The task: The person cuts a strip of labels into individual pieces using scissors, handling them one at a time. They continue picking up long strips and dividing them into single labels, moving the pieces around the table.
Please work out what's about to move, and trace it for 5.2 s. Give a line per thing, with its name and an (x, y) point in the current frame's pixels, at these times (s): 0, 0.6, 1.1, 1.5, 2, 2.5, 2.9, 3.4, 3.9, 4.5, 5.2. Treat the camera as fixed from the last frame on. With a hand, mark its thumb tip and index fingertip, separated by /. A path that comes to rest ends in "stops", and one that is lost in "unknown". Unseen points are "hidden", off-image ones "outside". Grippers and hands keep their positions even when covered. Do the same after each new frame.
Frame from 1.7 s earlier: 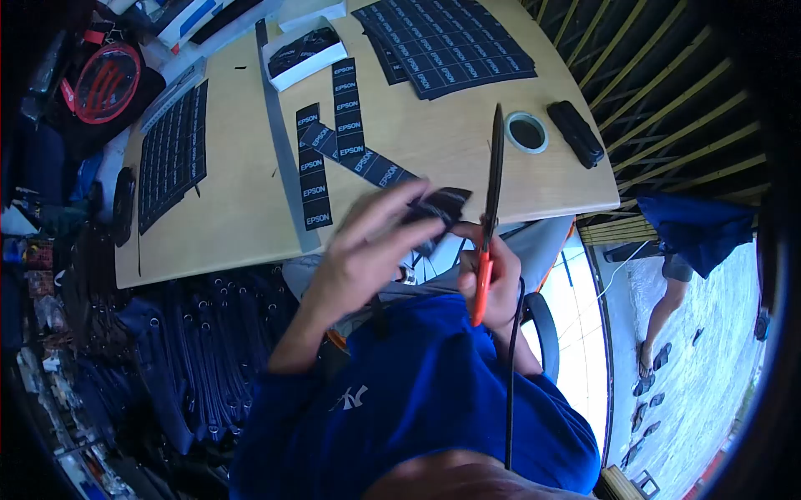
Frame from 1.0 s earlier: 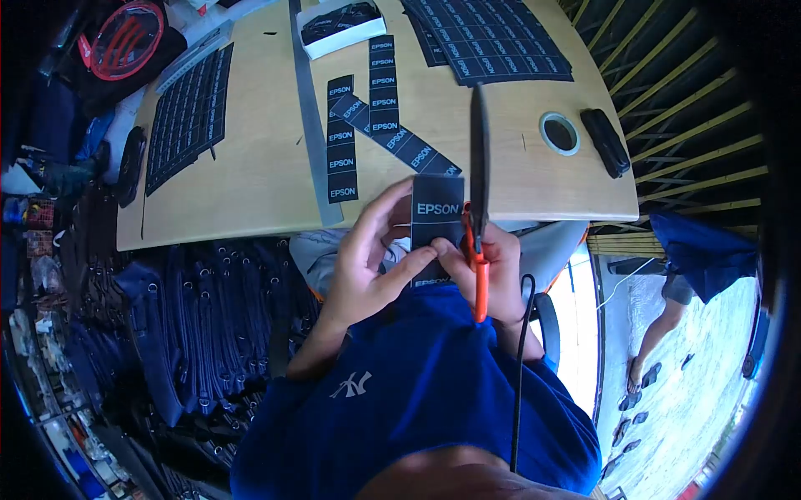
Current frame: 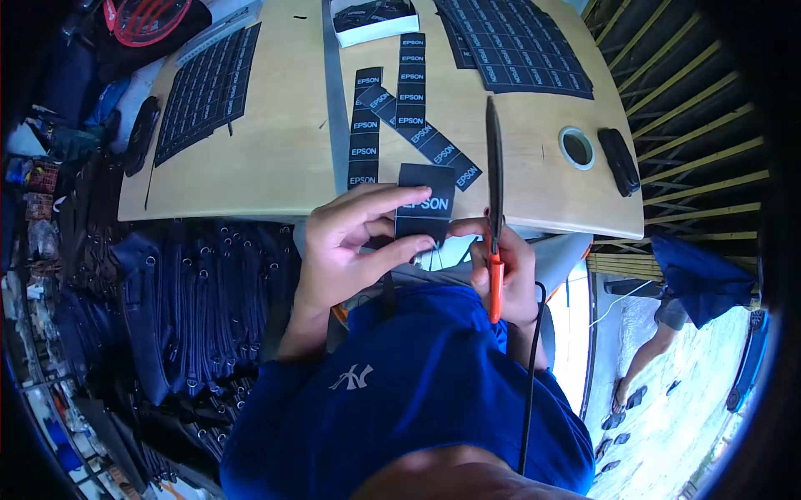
orange-handled scissors: (494, 225) (481, 224) (494, 260) (481, 289) (483, 288) (482, 287) (482, 287) (482, 288) (478, 286) (487, 288) (491, 205)
black EPSON label strip: (423, 219) (419, 267) (380, 250) (394, 247) (412, 260) (427, 253) (421, 258) (427, 254) (385, 269) (345, 55) (453, 197)
left hand: (421, 243)/(420, 187) (430, 240)/(434, 182) (386, 248)/(411, 175) (397, 249)/(431, 186) (412, 266)/(457, 213) (416, 269)/(465, 214) (414, 268)/(462, 215) (409, 267)/(460, 216) (405, 257)/(454, 200) (361, 20)/outside (461, 205)/(473, 128)
right hand: (462, 277)/(459, 232) (440, 256)/(454, 243) (482, 311)/(483, 291) (494, 328)/(481, 302) (493, 323)/(488, 315) (490, 321)/(489, 318) (486, 319)/(490, 317) (479, 317)/(496, 319) (471, 319)/(498, 318) (479, 318)/(496, 318) (444, 234)/(461, 223)

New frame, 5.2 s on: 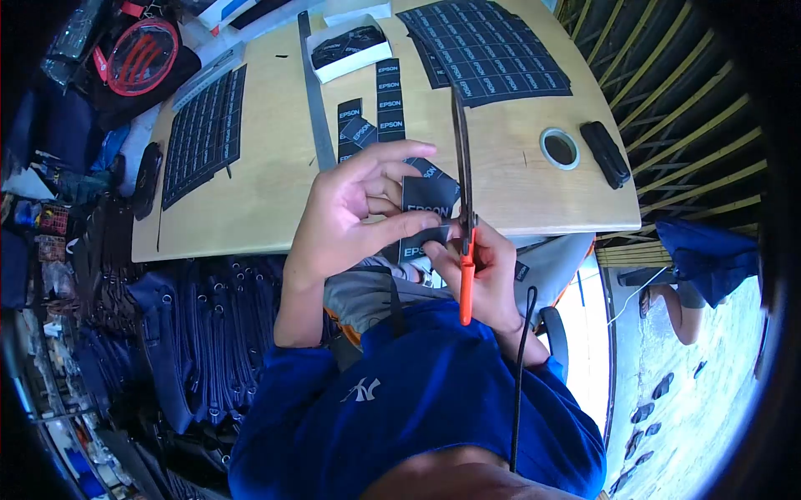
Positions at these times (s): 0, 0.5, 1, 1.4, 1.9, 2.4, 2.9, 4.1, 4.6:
orange-handled scissors: (467, 222) (460, 222) (466, 266) (478, 285) (475, 300) (472, 297) (471, 296) (477, 297) (480, 285)
black EPSON label strip: (425, 221) (407, 214) (393, 216) (401, 217) (399, 262) (398, 277) (400, 276) (356, 169) (330, 70)
left hand: (431, 229)/(433, 154) (401, 238)/(405, 189) (387, 226)/(397, 166) (388, 243)/(406, 182) (389, 274)/(431, 222) (392, 285)/(437, 233) (393, 282)/(435, 233) (356, 152)/(375, 103) (332, 54)/(320, 20)
right hand: (423, 256)/(441, 243) (427, 252)/(439, 243) (443, 309)/(461, 266) (473, 327)/(472, 291) (476, 333)/(468, 315) (472, 324)/(471, 323) (471, 322)/(473, 325) (483, 329)/(493, 316) (478, 321)/(487, 301)

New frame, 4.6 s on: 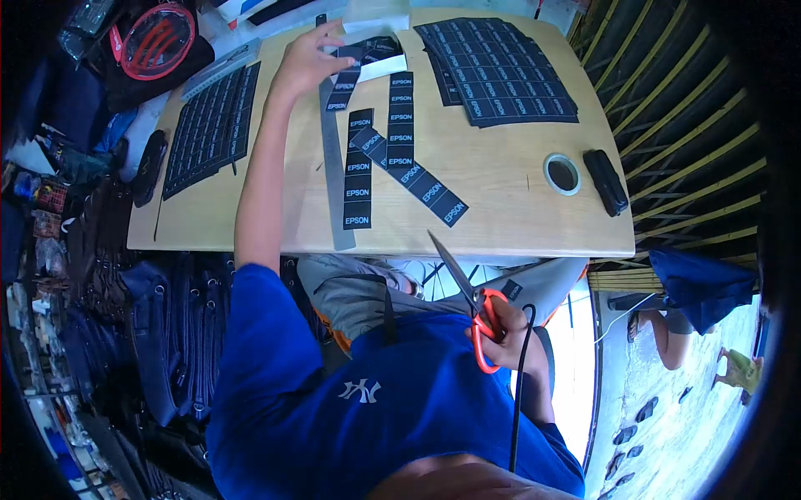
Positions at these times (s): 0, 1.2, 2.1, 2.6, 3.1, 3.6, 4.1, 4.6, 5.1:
orange-handled scissors: (476, 301) (461, 208) (473, 304) (467, 306) (465, 306) (464, 305) (465, 305) (466, 304) (464, 312)
black EPSON label strip: (345, 77) (411, 230) (383, 251) (395, 266) (401, 272) (402, 272) (401, 272) (399, 269) (373, 163)
left hand: (350, 62)/(341, 26) (401, 258)/(407, 229) (368, 271)/(396, 213) (384, 293)/(420, 235) (388, 296)/(431, 241) (390, 294)/(432, 240) (388, 295)/(433, 240) (386, 288)/(431, 236) (378, 171)/(400, 120)
right hand: (471, 337)/(481, 318) (427, 247)/(434, 240) (484, 352)/(466, 319) (479, 350)/(467, 332) (475, 346)/(468, 335) (476, 337)/(464, 332) (467, 331)/(476, 339) (465, 330)/(482, 338) (467, 342)/(478, 330)

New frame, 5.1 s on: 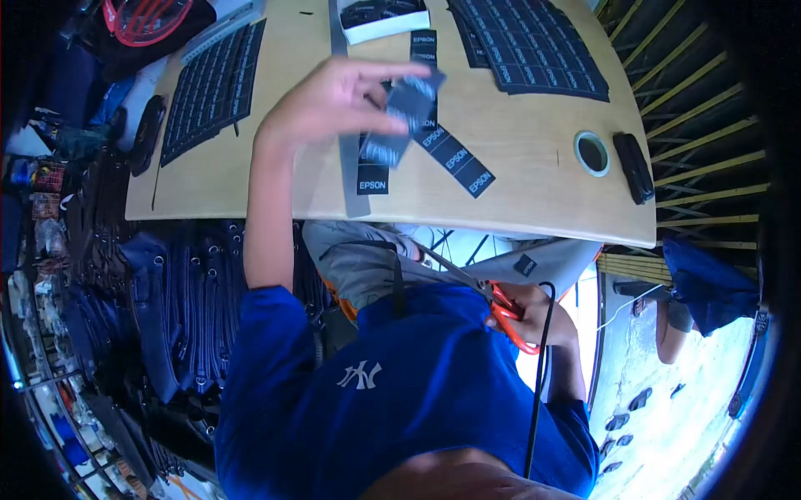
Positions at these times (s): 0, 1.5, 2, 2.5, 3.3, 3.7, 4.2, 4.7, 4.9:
orange-handled scissors: (484, 290) (490, 228) (513, 271) (506, 300) (493, 303) (491, 303) (490, 302) (502, 302) (512, 303)
black EPSON label strip: (398, 122) (443, 229) (424, 215) (431, 232) (449, 253) (449, 253) (446, 251) (394, 116) hidden
left hand: (404, 132)/(430, 77) (445, 250)/(453, 207) (420, 242)/(432, 187) (417, 262)/(446, 205) (433, 281)/(470, 232) (433, 280)/(472, 235) (430, 279)/(468, 231) (393, 137)/(407, 94) (372, 10)/outside
right hand: (486, 324)/(498, 310) (460, 262)/(474, 249) (495, 316)/(497, 291) (514, 363)/(507, 312) (525, 363)/(511, 335) (496, 339)/(507, 331) (492, 338)/(501, 327) (503, 339)/(510, 323) (506, 334)/(518, 324)

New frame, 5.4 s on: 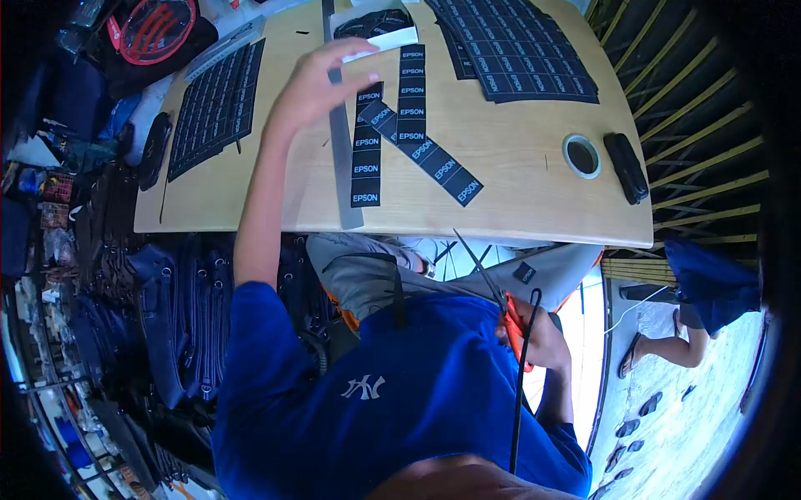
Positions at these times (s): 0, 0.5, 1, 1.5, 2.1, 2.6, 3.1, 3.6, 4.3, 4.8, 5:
orange-handled scissors: (504, 306) (475, 293) (472, 275) (499, 251) (492, 250) (493, 250) (493, 247) (492, 248) (474, 252) (457, 265) (460, 270)
black EPSON label strip: (412, 92) (413, 94) (420, 186) (466, 229) (456, 229) (458, 231) (458, 230) (455, 231) (425, 249) (412, 245) (411, 251)
left hand: (376, 78)/(373, 49) (410, 126)/(409, 112) (416, 228)/(423, 209) (380, 292)/(373, 279) (357, 333)/(322, 328) (356, 331)/(320, 323) (358, 334)/(322, 328) (358, 332)/(322, 328) (403, 264)/(408, 242) (391, 242)/(381, 240) (391, 244)/(381, 243)
right hand: (493, 336)/(503, 327) (465, 323)/(478, 310) (442, 291)/(457, 279) (457, 270)/(467, 273) (444, 272)/(462, 274) (445, 271)/(467, 277) (445, 270)/(468, 275) (447, 269)/(469, 275) (432, 295)/(452, 288) (445, 313)/(420, 297) (444, 306)/(421, 300)

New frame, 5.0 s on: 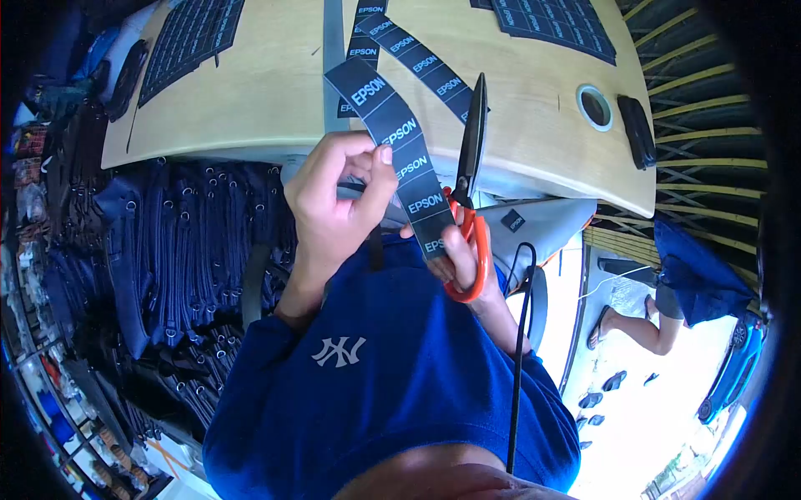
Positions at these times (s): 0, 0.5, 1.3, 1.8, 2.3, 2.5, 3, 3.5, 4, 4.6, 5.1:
orange-handled scissors: (463, 194) (480, 192) (499, 260) (487, 267) (483, 289) (485, 293) (476, 301) (475, 304) (473, 299) (486, 293) (497, 291)
black EPSON label strip: (408, 165) (446, 140) (432, 148) (430, 154) (439, 177) (450, 209) (456, 231) (457, 234) (452, 227) (437, 170) (432, 8)
left hand: (386, 152)/(375, 149) (420, 203)/(404, 149) (424, 228)/(437, 171) (422, 230)/(435, 173) (407, 255)/(437, 191) (407, 276)/(449, 223) (405, 290)/(450, 244) (410, 293)/(454, 246) (406, 290)/(449, 243) (413, 233)/(452, 164) (453, 20)/outside
right hand: (443, 232)/(413, 227) (446, 194)/(438, 207) (464, 292)/(479, 271) (451, 300)/(476, 274) (483, 344)/(483, 305) (490, 349)/(483, 303) (486, 350)/(476, 322) (482, 340)/(476, 329) (479, 333)/(495, 328) (487, 331)/(503, 318) (494, 325)/(505, 318)

